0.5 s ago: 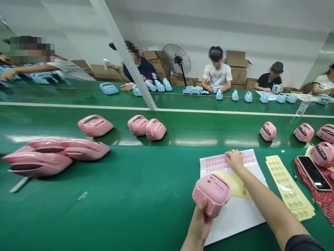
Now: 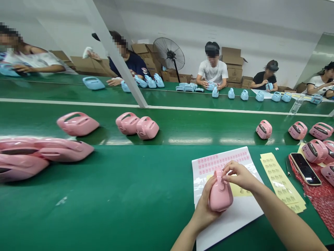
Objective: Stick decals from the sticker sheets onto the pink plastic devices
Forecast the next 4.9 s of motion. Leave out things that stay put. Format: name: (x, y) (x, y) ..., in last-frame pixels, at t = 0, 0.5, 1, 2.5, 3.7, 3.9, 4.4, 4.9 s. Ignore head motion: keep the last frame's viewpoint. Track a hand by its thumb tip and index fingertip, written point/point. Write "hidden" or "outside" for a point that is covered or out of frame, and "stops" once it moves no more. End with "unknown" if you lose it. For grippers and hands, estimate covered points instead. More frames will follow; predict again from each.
pink plastic device with handle: (221, 193) (223, 194) (223, 194) (243, 127) (250, 128) stops
pink plastic device with handle: (147, 128) (147, 128) (147, 128) (147, 128) (147, 128) (147, 128) (159, 126) (181, 137)
left hand: (224, 208)/(216, 179) (223, 208)/(219, 183) (223, 208)/(219, 184) (226, 199)/(231, 192) (227, 200)/(231, 195) (211, 179)/(211, 171) (159, 127)/(158, 128) (195, 152)/(194, 157)
right hand: (222, 178)/(222, 178) (225, 186)/(224, 188) (227, 187)/(225, 190) (243, 129)/(243, 127) (238, 167)/(238, 168) (236, 167)/(236, 170) (232, 175)/(233, 177) (231, 169)/(235, 158)

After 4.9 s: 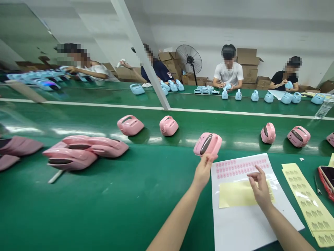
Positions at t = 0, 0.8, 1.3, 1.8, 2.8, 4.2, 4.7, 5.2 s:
pink plastic device with handle: (208, 146) (248, 217) (245, 200) (249, 202) (247, 199) (219, 194) (218, 196) (218, 198)
left hand: (214, 156)/(213, 160) (220, 196)/(241, 185) (231, 188)/(227, 176) (235, 192)/(227, 179) (236, 191)/(228, 180) (201, 193)/(214, 178) stops
right hand: (250, 176)/(254, 164) (250, 182)/(250, 165) (254, 181)/(254, 182) (246, 185)/(245, 189) (243, 193)/(241, 195) (237, 162)/(233, 164) (223, 193)/(228, 196) (225, 192)/(229, 196)

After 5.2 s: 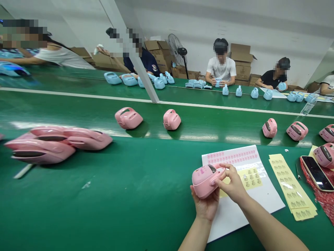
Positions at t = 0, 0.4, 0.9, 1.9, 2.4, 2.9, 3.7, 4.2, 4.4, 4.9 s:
pink plastic device with handle: (207, 181) (207, 180) (209, 181) (209, 180) (208, 180) (230, 190) (235, 194) (233, 193) (233, 194) (243, 138)
left hand: (193, 184)/(206, 170) (196, 185)/(207, 173) (196, 185)/(209, 172) (196, 185)/(207, 173) (198, 184)/(206, 173) (227, 213)/(215, 175) (228, 211)/(228, 183) (227, 208)/(228, 181) (229, 212)/(228, 184) (227, 193)/(229, 182)
right hand: (215, 181)/(219, 184) (217, 174)/(220, 174) (223, 153)/(221, 154) (218, 186)/(215, 176) (219, 183)/(215, 175) (251, 163)/(251, 164) (235, 191)/(235, 195) (233, 192)/(233, 191) (231, 179)/(230, 167) (247, 137)/(249, 138)

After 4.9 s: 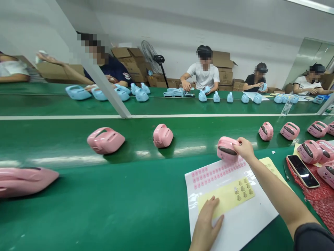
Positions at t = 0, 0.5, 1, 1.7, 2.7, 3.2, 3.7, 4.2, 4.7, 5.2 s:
pink plastic device with handle: (229, 149) (234, 130) (248, 137) stops
pink plastic device with handle: (163, 136) (163, 136) (163, 136) (169, 135) (213, 179) (217, 212) (221, 216) (220, 207) stops
left hand: (219, 212)/(220, 199) (221, 211)/(224, 204) (222, 211)/(226, 204) (174, 146)/(165, 140) (219, 197)/(220, 197) (190, 213)/(185, 207) (204, 202)/(214, 190) (208, 196)/(209, 189) stops
right hand: (235, 146)/(236, 147) (236, 140)/(234, 136) (238, 188)/(235, 190) (238, 189)/(237, 193) (229, 185)/(237, 165) (227, 192)/(234, 168) (234, 182)/(239, 169) (224, 197)/(226, 201) stops

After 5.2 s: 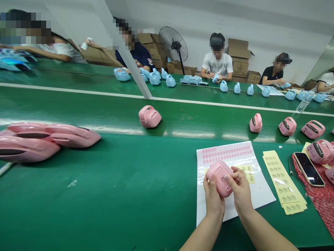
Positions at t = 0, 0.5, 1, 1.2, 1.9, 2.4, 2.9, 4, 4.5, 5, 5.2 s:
pink plastic device with handle: (221, 178) (218, 177) (210, 177) (207, 175) (196, 173) (198, 174) (198, 174) (202, 174) (221, 182) (220, 185) (220, 185)
left hand: (213, 172)/(213, 170) (208, 170)/(212, 167) (199, 175)/(204, 165) (195, 175)/(210, 165) (185, 178)/(200, 164) (187, 178)/(201, 166) (190, 179)/(202, 167) (188, 180)/(198, 167) (222, 198)/(217, 168) (219, 200)/(217, 172) (219, 200)/(216, 171)
right hand: (227, 175)/(227, 181) (238, 177)/(235, 177) (242, 178)/(238, 177) (231, 161)/(227, 156) (220, 153)/(220, 155) (203, 176)/(208, 178) (207, 173)/(208, 177) (222, 149)/(222, 151) (223, 177)/(225, 175) (224, 179)/(224, 180) (223, 179)/(222, 179)

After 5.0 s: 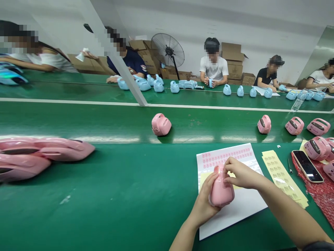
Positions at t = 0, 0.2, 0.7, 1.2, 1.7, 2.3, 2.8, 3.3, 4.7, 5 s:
pink plastic device with handle: (222, 188) (221, 189) (224, 193) (227, 173) (242, 125) (248, 125) stops
pink plastic device with handle: (161, 125) (161, 125) (161, 125) (161, 125) (161, 125) (161, 125) (161, 125) (165, 123) (226, 190) (222, 186)
left hand: (222, 204)/(218, 175) (222, 204)/(217, 175) (223, 210)/(220, 180) (210, 172)/(223, 169) (222, 175)/(225, 174) (226, 185)/(231, 183) (228, 187)/(231, 183) (169, 125)/(168, 125) (199, 182)/(211, 176) (207, 182)/(213, 173)
right hand: (225, 183)/(225, 183) (225, 182)/(223, 183) (220, 180)/(220, 162) unknown

